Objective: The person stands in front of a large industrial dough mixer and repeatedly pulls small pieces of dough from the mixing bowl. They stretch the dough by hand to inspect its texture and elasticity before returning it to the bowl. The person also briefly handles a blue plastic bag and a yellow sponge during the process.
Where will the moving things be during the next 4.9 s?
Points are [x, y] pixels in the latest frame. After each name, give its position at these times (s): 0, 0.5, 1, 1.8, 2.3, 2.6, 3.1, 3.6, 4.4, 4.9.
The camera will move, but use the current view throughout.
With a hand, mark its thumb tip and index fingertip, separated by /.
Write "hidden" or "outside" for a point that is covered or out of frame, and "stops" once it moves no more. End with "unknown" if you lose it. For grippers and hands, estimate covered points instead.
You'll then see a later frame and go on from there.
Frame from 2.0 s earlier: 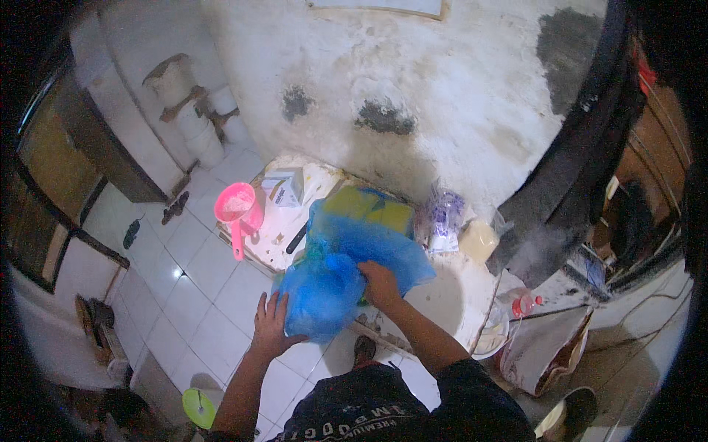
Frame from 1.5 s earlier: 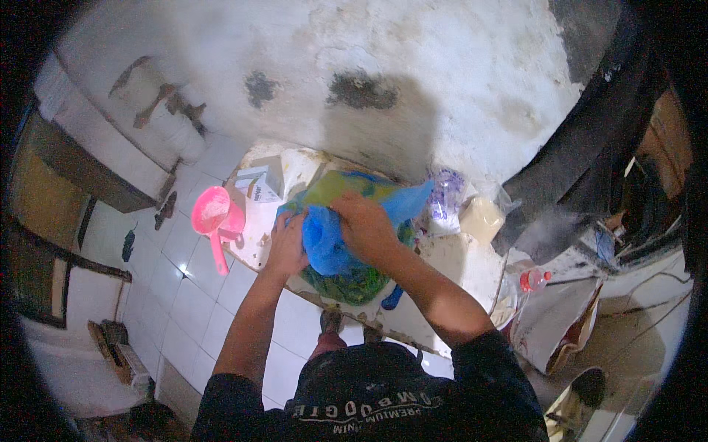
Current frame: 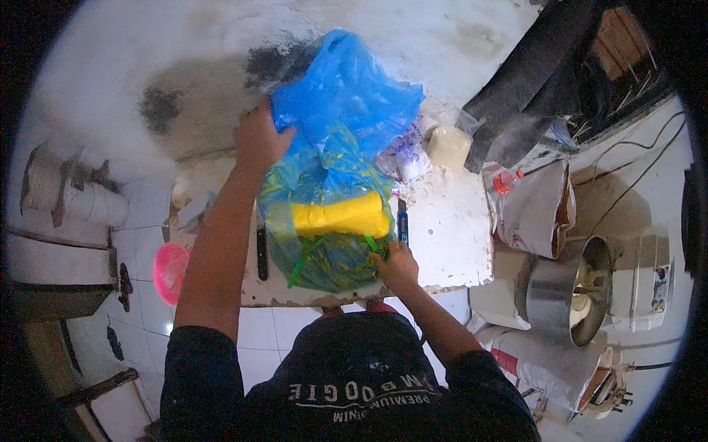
green plastic spatula: [374, 248] [368, 261] [346, 252] stops
left hand: [289, 126]/[270, 98] [295, 128]/[266, 90] [252, 163]/[219, 130] [475, 370]/[482, 363] [515, 440]/[522, 425] [530, 436]/[531, 427] [532, 437]/[534, 428] [532, 437]/[535, 427] [542, 409]/[544, 400] [574, 361]/[573, 358]
right hand: [379, 253]/[390, 247] [396, 293]/[400, 299] [411, 232]/[416, 226] [509, 131]/[516, 128] [566, 192]/[569, 186] [610, 205]/[610, 199] [635, 217]/[632, 214] [637, 221]/[633, 227] [639, 245]/[638, 249] [634, 200]/[633, 200]

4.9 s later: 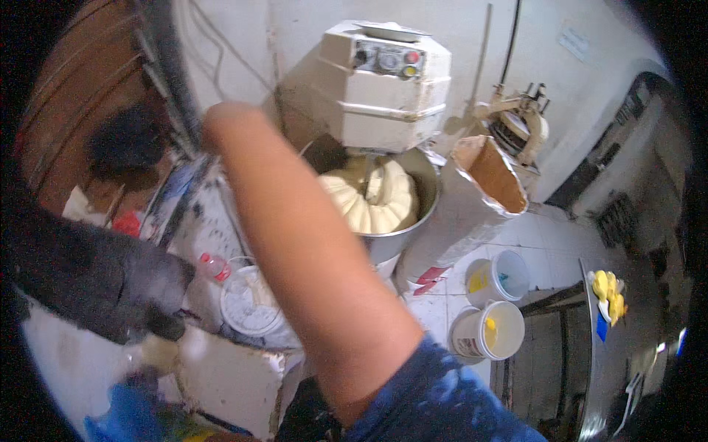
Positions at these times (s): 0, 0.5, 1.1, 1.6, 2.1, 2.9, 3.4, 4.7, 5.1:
left hand: [348, 397]/[360, 371] [252, 335]/[245, 322] [289, 335]/[281, 335] [292, 322]/[284, 323] [296, 321]/[287, 320] [297, 326]/[288, 321] [299, 322]/[293, 319] [312, 338]/[303, 336] [298, 305]/[292, 305]
right hand: [207, 143]/[215, 136] [284, 210]/[287, 204] [342, 240]/[356, 233] [387, 246]/[385, 239] [397, 224]/[396, 218] [366, 220]/[364, 208] [369, 218]/[371, 202] [409, 239]/[409, 234] [394, 215]/[399, 206]

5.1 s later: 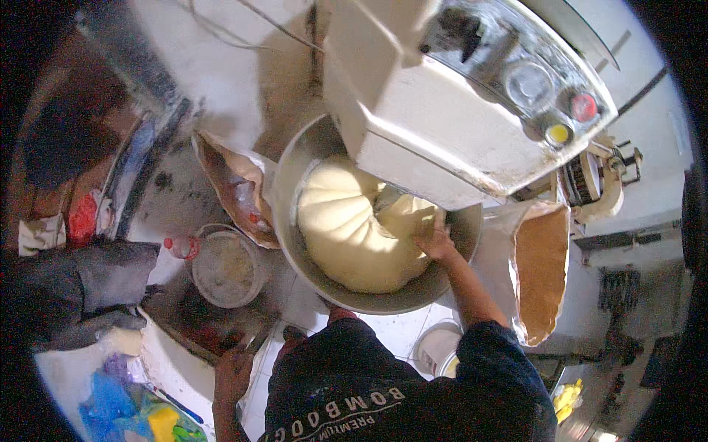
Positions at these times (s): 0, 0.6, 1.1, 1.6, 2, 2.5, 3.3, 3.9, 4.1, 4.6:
left hand: [249, 357]/[245, 348] [253, 369]/[247, 354] [250, 378]/[241, 370] [256, 383]/[247, 375] [252, 367]/[245, 360] [247, 361]/[242, 354] [252, 366]/[247, 353] [255, 364]/[249, 352] [259, 368]/[251, 357] [256, 363]/[250, 353]
right hand: [406, 244]/[418, 228] [416, 255]/[424, 240] [291, 232]/[283, 236] [313, 270]/[310, 269] [384, 266]/[391, 261] [362, 269]/[376, 246] [375, 255]/[383, 244] [346, 272]/[349, 255] [366, 264]/[371, 263] [367, 268]/[366, 261]

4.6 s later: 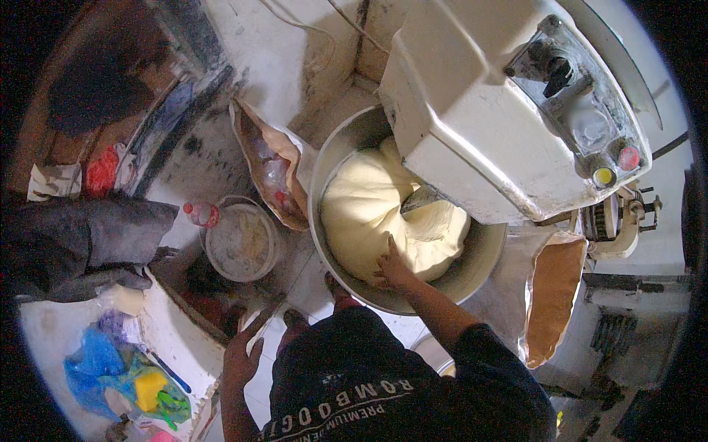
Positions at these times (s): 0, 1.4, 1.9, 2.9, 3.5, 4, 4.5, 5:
small piece of dough: hidden [428, 290] [246, 313] [268, 314] [271, 293] [273, 292] [266, 312] [269, 296]
left hand: [260, 343]/[256, 332] [233, 339]/[234, 326] [252, 325]/[238, 295] [276, 321]/[260, 291] [269, 308]/[275, 282] [228, 296]/[246, 281] [269, 312]/[244, 278] [257, 303]/[275, 280]
right hand: [384, 265]/[384, 257] [427, 284]/[431, 275] [273, 334]/[252, 305] [276, 325]/[278, 282] [287, 301]/[271, 277] [319, 283]/[305, 272] [271, 302]/[281, 259] [273, 311]/[270, 291]

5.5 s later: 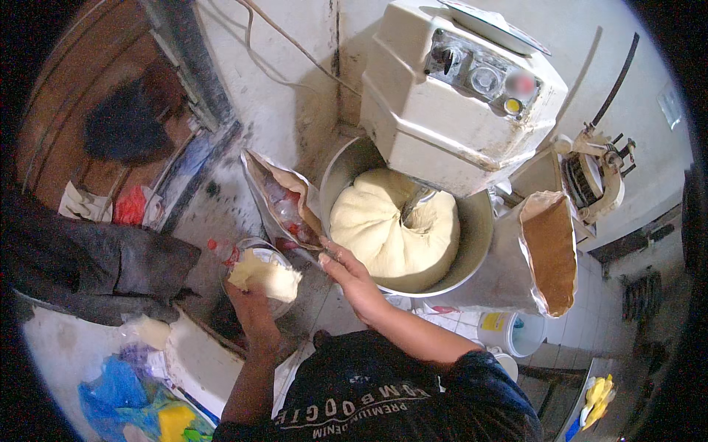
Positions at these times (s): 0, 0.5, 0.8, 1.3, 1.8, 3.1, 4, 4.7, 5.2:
small piece of dough: [265, 276] [283, 287] [295, 290] [299, 285] [257, 292] [301, 285] [320, 284] [286, 292] [306, 302]
left hand: [245, 283]/[244, 265] [276, 279]/[265, 272] [272, 287]/[278, 275] [272, 287]/[277, 275] [251, 299]/[237, 280] [270, 287]/[283, 281] [263, 287]/[283, 281] [247, 293]/[255, 280] [302, 310]/[303, 301]
right hand: [326, 258]/[321, 243] [288, 278]/[292, 278] [303, 280]/[299, 288] [320, 291]/[315, 285] [348, 252]/[344, 248] [339, 268]/[332, 272] [344, 247]/[324, 252] [358, 266]/[335, 285] [310, 293]/[310, 296]

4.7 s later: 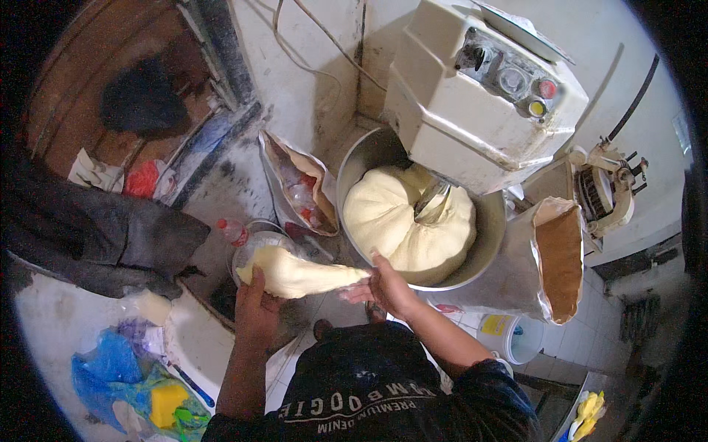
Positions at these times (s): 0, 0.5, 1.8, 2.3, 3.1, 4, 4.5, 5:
small piece of dough: [297, 274] [316, 285] [307, 279] [328, 268] [326, 305] [320, 274] [310, 290] [321, 280]
left hand: [257, 272]/[266, 260] [312, 293]/[313, 284] [303, 287]/[311, 282] [281, 276]/[295, 271] [313, 307]/[313, 292] [289, 275]/[306, 264] [306, 302]/[313, 276] [293, 278]/[297, 271]
right hand: [371, 254]/[346, 272] [321, 276]/[321, 280] [351, 259]/[339, 255] [361, 232]/[347, 235] [318, 301]/[309, 282] [377, 241]/[337, 242] [338, 262]/[323, 265] [356, 243]/[338, 248]

